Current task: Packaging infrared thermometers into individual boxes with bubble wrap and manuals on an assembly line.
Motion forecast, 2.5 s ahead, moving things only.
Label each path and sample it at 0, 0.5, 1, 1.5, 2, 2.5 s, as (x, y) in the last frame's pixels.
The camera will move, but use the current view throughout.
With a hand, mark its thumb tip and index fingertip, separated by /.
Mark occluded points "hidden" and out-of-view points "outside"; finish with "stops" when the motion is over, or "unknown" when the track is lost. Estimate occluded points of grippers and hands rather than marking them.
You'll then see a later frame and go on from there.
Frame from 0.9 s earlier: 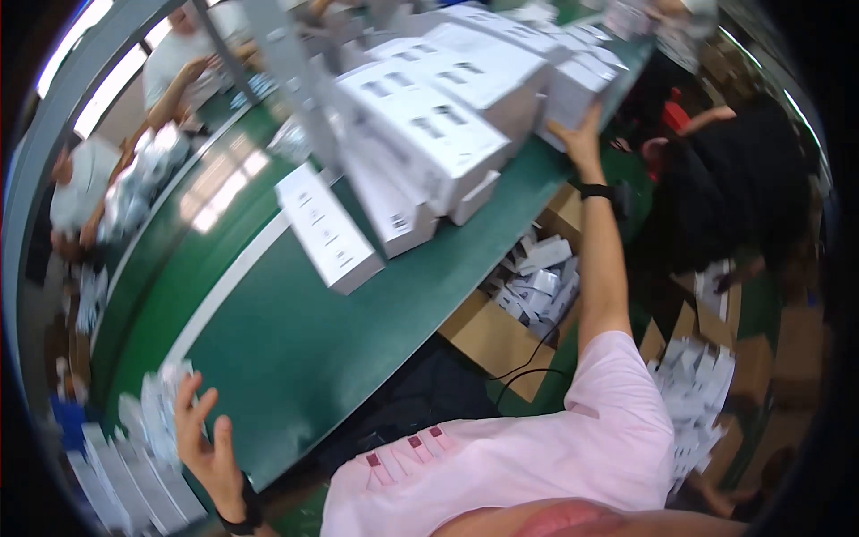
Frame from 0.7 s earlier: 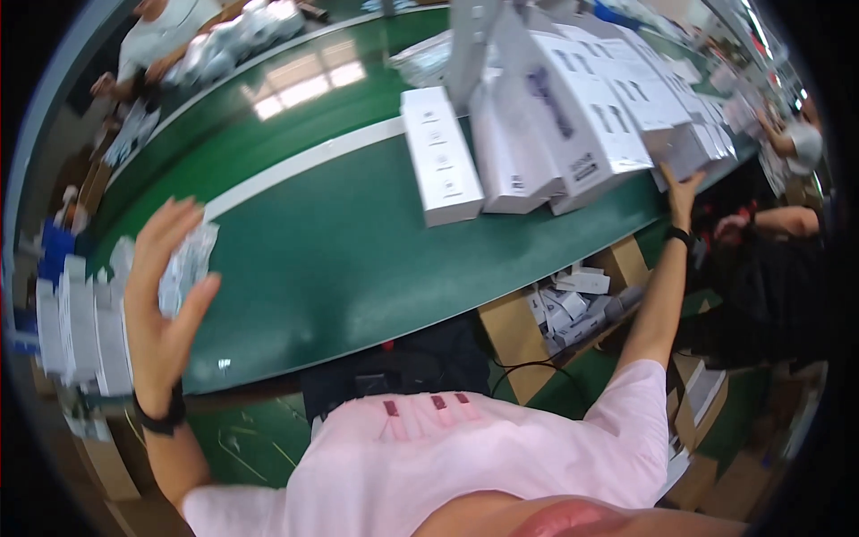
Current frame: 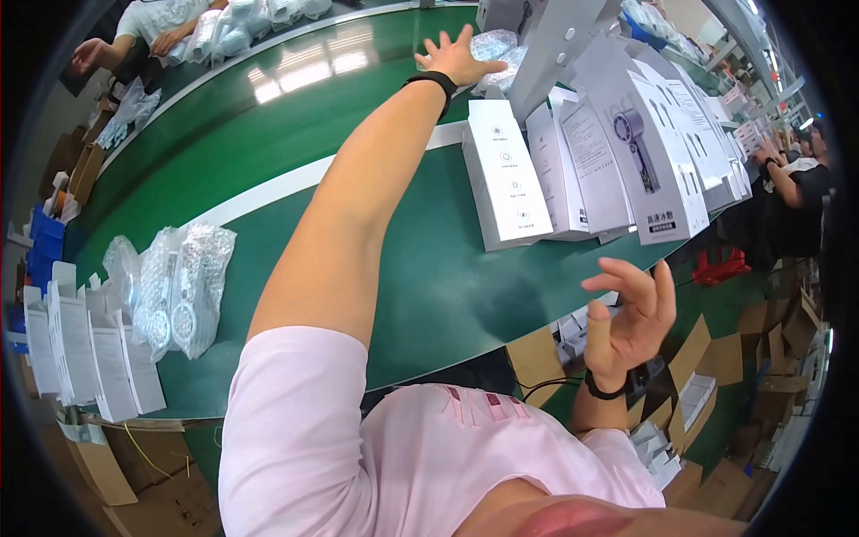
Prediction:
bubble-wrapped handheld device: (491, 48) (423, 77) (336, 205) (355, 216) (287, 270) (234, 355)
bubble-wrapped handheld device: (507, 72) (460, 83) (359, 174) (369, 168) stops
left hand: (500, 73)/(463, 27) (418, 83)/(407, 81) (343, 178)/(334, 182) (325, 219)/(339, 174) (313, 321)/(308, 286) (220, 393)/(292, 318)
right hand: (592, 310)/(660, 260) (515, 277)/(573, 193) (348, 246)/(356, 212) (383, 239)/(388, 207) (335, 310)/(286, 298) (286, 381)/(229, 366)

